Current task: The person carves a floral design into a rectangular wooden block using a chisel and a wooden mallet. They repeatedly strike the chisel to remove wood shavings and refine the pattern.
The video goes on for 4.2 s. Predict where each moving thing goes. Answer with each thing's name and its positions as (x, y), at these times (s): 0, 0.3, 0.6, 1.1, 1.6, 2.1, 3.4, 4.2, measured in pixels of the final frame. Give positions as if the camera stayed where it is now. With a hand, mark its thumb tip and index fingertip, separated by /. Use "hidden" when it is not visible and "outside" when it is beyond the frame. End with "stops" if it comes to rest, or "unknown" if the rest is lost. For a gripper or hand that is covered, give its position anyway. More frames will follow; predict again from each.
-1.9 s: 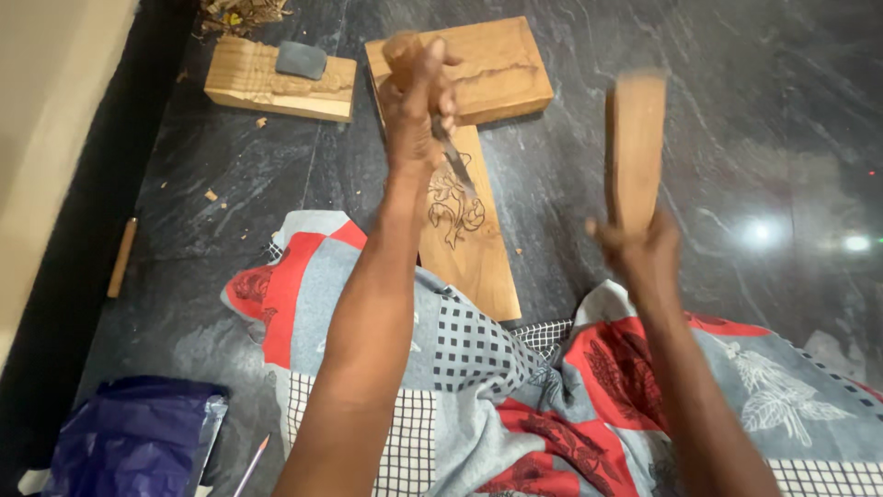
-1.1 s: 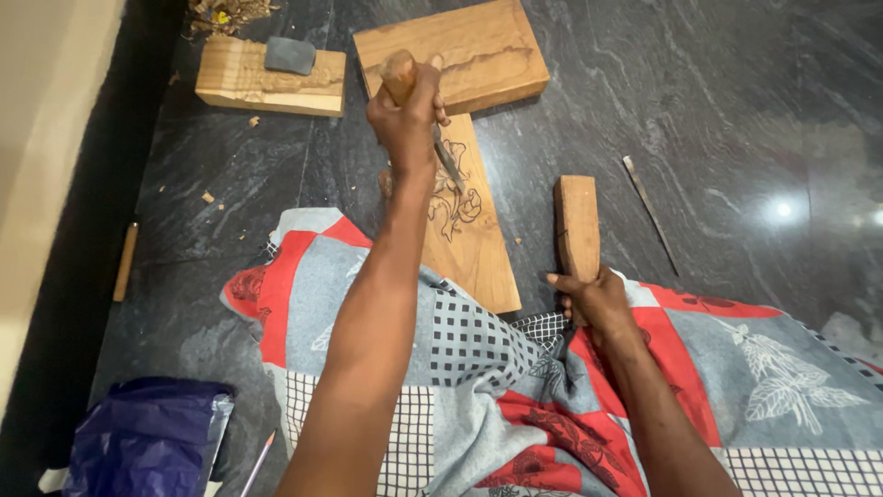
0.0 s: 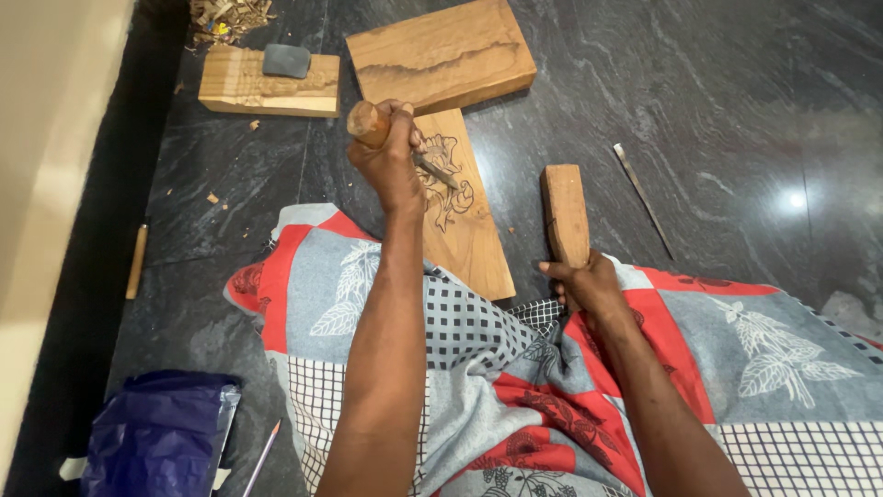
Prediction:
wooden mallet: (566, 221) (565, 220) (737, 84) (356, 37) (594, 72) (685, 135) (421, 17) (648, 196)
large chisel with orange wooden handle: (403, 149) (413, 146) (427, 148) (407, 146) (406, 149) (402, 131) (423, 112) (442, 82)
left hand: (407, 107)/(406, 109) (424, 106)/(414, 101) (452, 125)/(441, 119) (428, 122)/(422, 116) (414, 112)/(400, 102) (390, 75)/(397, 85) (433, 71)/(431, 71) (451, 8)/(453, 31)
right hand: (544, 267)/(556, 264) (544, 264)/(557, 259) (625, 159)/(686, 135) (472, 79)/(468, 25) (571, 161)/(624, 133) (609, 222)/(655, 190) (523, 33)/(514, 3) (610, 259)/(641, 240)

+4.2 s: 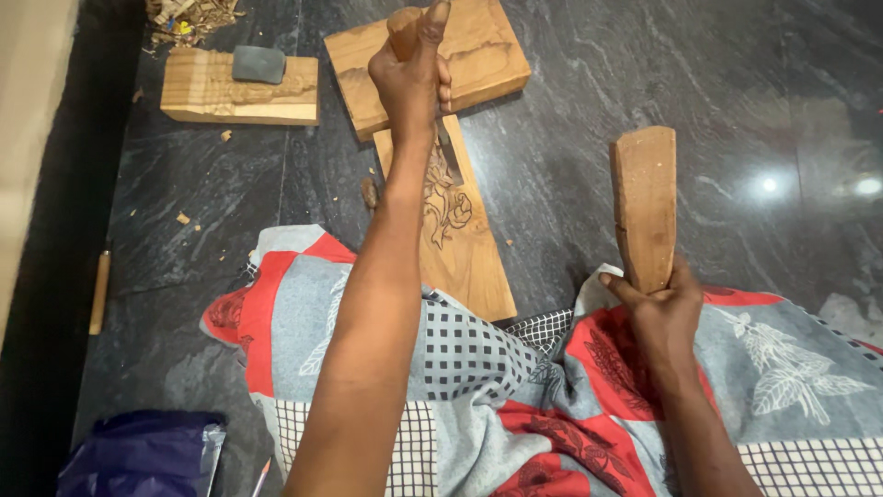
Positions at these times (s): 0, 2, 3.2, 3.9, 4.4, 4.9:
large chisel with orange wooden handle: (429, 94) (445, 97) (463, 97) (499, 105) (489, 106) (488, 105)
left hand: (439, 14)/(439, 37) (464, 70)/(459, 69) (503, 26)/(495, 52) (550, 70)/(541, 71) (544, 58)/(524, 74) (539, 58)/(521, 77)

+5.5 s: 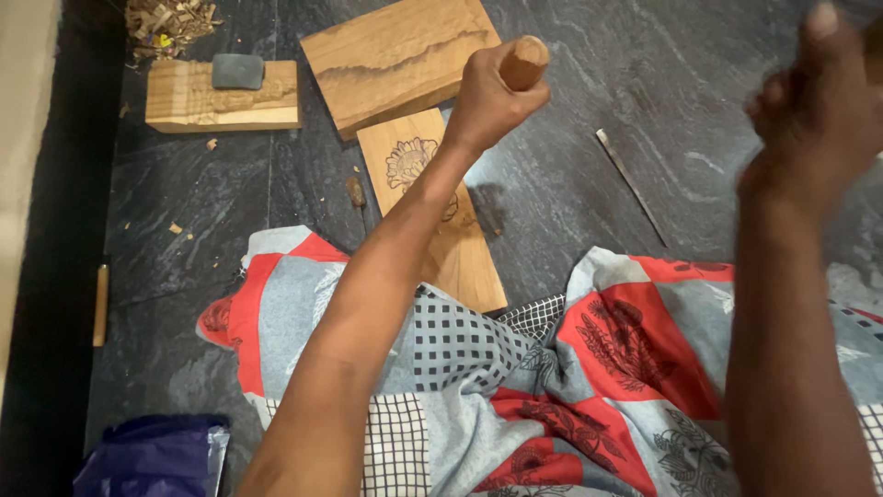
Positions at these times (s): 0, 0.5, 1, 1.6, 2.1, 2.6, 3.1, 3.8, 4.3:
wooden mallet: (869, 48) (604, 63) (712, 178) (758, 165) (651, 67) (715, 67) (704, 193) (708, 189) (710, 189)
large chisel with orange wooden handle: (499, 94) (502, 94) (467, 79) (497, 92) (535, 98) (532, 105) (480, 83) (551, 156) (548, 151)
left hand: (543, 83)/(533, 81) (541, 92)/(541, 76) (518, 30)/(499, 47) (564, 72)/(546, 63) (568, 104)/(575, 73) (563, 107)/(561, 89) (529, 62)/(516, 27) (613, 144)/(590, 116) (608, 134)/(582, 108)
right hand: (772, 78)/(781, 89) (644, 141)/(676, 92) (645, 257)/(678, 243) (680, 248)/(712, 240) (692, 126)/(721, 101) (659, 139)/(679, 120) (647, 265)/(671, 263) (648, 255)/(674, 257) (651, 255)/(672, 254)

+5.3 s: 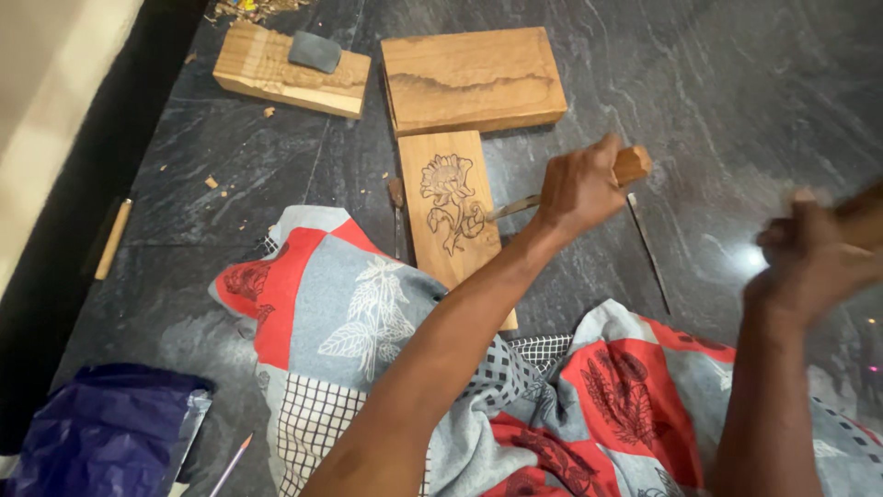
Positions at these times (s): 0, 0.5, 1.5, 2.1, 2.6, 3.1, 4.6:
wooden mallet: (855, 221) (763, 183) hidden (804, 155) (822, 248) (818, 251) (776, 233)
large chisel with orange wooden handle: (573, 186) (572, 207) (569, 171) (565, 197) (576, 227) (568, 219) (570, 231)
left hand: (621, 170)/(612, 156) (625, 202)/(622, 179) (620, 154)/(604, 142) (612, 189)/(603, 169) (638, 235)/(628, 212) (625, 225)/(609, 207) (637, 243)/(613, 219)
right hand: (774, 208)/(801, 219) (694, 252)/(742, 239) (804, 286)/(867, 283) (710, 244)/(729, 244) (717, 296)/(760, 293) (711, 298)/(752, 299) (676, 292)/(736, 289)

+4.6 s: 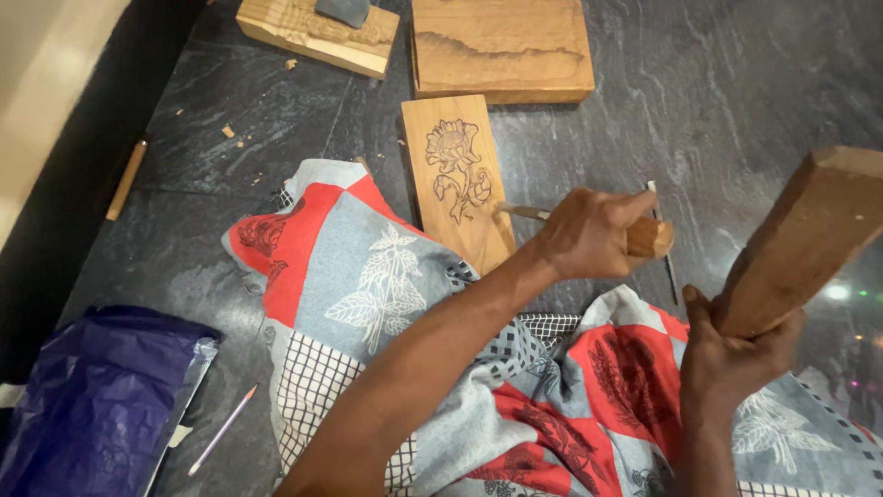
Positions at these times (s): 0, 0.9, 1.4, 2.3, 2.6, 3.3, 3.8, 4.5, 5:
wooden mallet: (797, 242) (819, 267) (800, 199) (596, 269) (574, 257) (564, 260) (559, 256) stops
large chisel with orange wooden handle: (590, 225) (574, 198) (576, 200) (584, 208) (433, 123) (579, 155) (566, 120) (464, 116) (499, 132)
left hand: (658, 242)/(636, 216) (645, 204)/(616, 190) (646, 200)/(620, 185) (624, 210)/(617, 186) (445, 72)/(443, 65) (583, 100)/(578, 111) (561, 75)/(551, 87) (458, 63)/(443, 41) (496, 114)/(492, 86)
right hand: (690, 293)/(751, 294) (714, 305)/(777, 307) (691, 278)/(736, 273) (575, 316)/(603, 303) (558, 315)/(597, 303) (552, 314)/(588, 303) stops

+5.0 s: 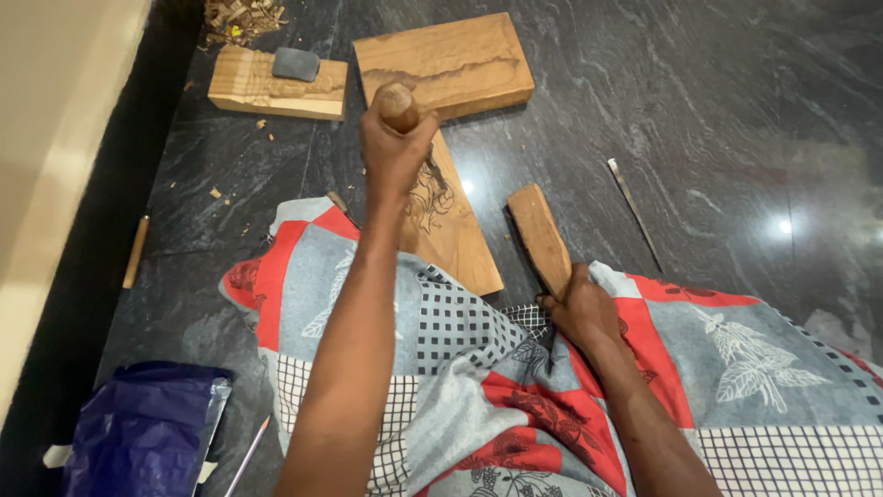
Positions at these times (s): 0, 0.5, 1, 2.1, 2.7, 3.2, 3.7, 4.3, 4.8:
large chisel with orange wooden handle: (407, 127) (375, 125) (346, 118) (312, 148) stops
small chisel with dark brown handle: (338, 204) hidden hidden (354, 213) (350, 121) (422, 156) (409, 161) (398, 174) (408, 168)
left hand: (426, 114)/(416, 91) (387, 121)/(375, 89) (371, 111)/(355, 91) (341, 199)/(308, 197) (329, 107)/(334, 122) (425, 148)/(417, 148) (424, 172)/(429, 172) (420, 178)/(422, 177) (429, 172)/(429, 169)
right hand: (541, 297)/(573, 277) (469, 215)/(484, 195) (489, 184)/(488, 166) (549, 261)/(571, 247) (544, 260)/(570, 244) (542, 263)/(568, 244) (542, 263)/(570, 243) (543, 262)/(569, 244) (538, 270)/(561, 243)

